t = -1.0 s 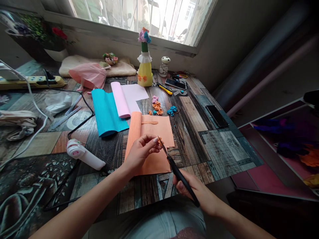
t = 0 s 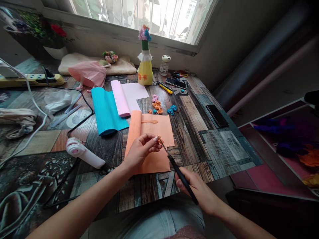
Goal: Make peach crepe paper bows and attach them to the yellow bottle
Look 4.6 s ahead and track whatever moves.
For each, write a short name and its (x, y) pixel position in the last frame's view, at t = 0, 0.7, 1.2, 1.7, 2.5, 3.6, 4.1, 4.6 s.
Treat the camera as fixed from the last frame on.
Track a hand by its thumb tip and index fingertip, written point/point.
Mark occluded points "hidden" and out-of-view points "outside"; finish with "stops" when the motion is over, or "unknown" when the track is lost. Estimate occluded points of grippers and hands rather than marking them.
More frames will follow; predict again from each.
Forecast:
right hand: (174, 179)/(180, 186) (174, 178)/(182, 185) (174, 180)/(179, 183) (177, 179)/(178, 186) (176, 176)/(185, 184) (175, 178)/(187, 185) (178, 177)/(184, 186) (178, 176)/(184, 185)

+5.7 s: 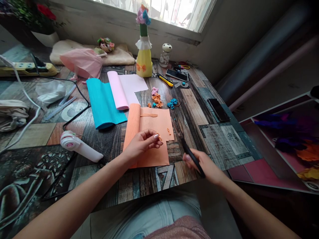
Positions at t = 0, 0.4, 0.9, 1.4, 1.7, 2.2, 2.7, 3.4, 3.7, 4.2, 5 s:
black-handled scissors: (186, 149) (198, 123) stops
small peach crepe paper bow: (159, 138) (160, 137) (160, 136) (161, 134) (163, 135) (168, 136) stops
small peach crepe paper scrap: (169, 131) (169, 131) (169, 131) (169, 130) (169, 130) (170, 130) (157, 127) (156, 129) (155, 129) (154, 128) (158, 128)
left hand: (160, 136)/(157, 138) (159, 135)/(157, 136) (159, 134)/(156, 136) (160, 135)/(157, 136) (159, 134)/(158, 133) (160, 134)/(157, 132) (158, 132)/(154, 131) stops
right hand: (183, 155)/(187, 162) (201, 130)/(205, 128) (204, 127)/(206, 126) (171, 134)/(173, 135) (171, 133)/(173, 134) (172, 132)/(172, 134) (161, 129)/(160, 132) (159, 131)/(159, 135) (159, 132)/(158, 135) (158, 134)/(157, 133) (158, 133)/(159, 131)

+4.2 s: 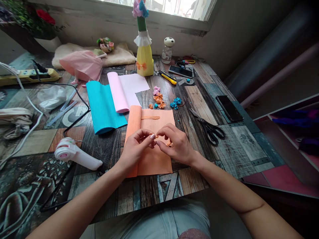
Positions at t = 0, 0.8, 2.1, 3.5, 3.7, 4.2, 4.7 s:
small peach crepe paper scrap: (154, 135) (158, 135) (158, 136) (168, 108) stops
left hand: (156, 136)/(154, 138) (157, 137)/(156, 136) (157, 135)/(158, 139) (157, 138)/(159, 140) (157, 137)/(158, 139) (157, 138)/(158, 139) (163, 146)/(163, 143)
right hand: (159, 140)/(158, 139) (159, 139)/(160, 137) (161, 136)/(162, 138) (177, 110)/(175, 111) (173, 133)/(172, 135) (171, 142)/(169, 144) (168, 144)/(167, 146)

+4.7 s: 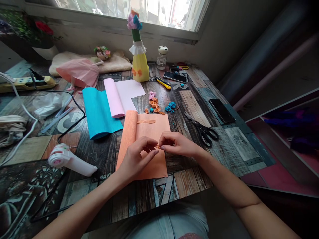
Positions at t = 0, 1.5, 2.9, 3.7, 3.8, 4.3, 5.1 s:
right hand: (162, 148)/(161, 150) (158, 147)/(157, 148) (156, 146)/(157, 146) (158, 142)/(158, 143) stops

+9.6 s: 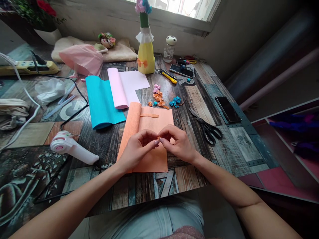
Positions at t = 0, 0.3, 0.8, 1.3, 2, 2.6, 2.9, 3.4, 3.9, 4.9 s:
white hot glue gun: (72, 147) (72, 147) (72, 147) (72, 147) (72, 147) (72, 147) (72, 147) (72, 147) (72, 147) (76, 137)
small peach crepe paper bow: (159, 138) (159, 139) (160, 137) (158, 137) (158, 137) (158, 136) (159, 135) (159, 135) (152, 147) (40, 195)
left hand: (160, 142)/(158, 139) (161, 142)/(159, 138) (159, 141)/(158, 139) (158, 141)/(158, 138) (160, 142)/(159, 137) (159, 141)/(159, 136) (159, 140)/(158, 137) (159, 140)/(159, 137) (153, 153)/(153, 149) (33, 203)/(44, 192)
right hand: (162, 139)/(160, 140) (164, 139)/(160, 139) (160, 139)/(161, 138) (161, 138)/(161, 140) (160, 137)/(161, 138) (160, 137)/(161, 138) (160, 137)/(160, 138) (161, 137)/(161, 138) (163, 128)/(162, 132) (66, 157)/(71, 149)

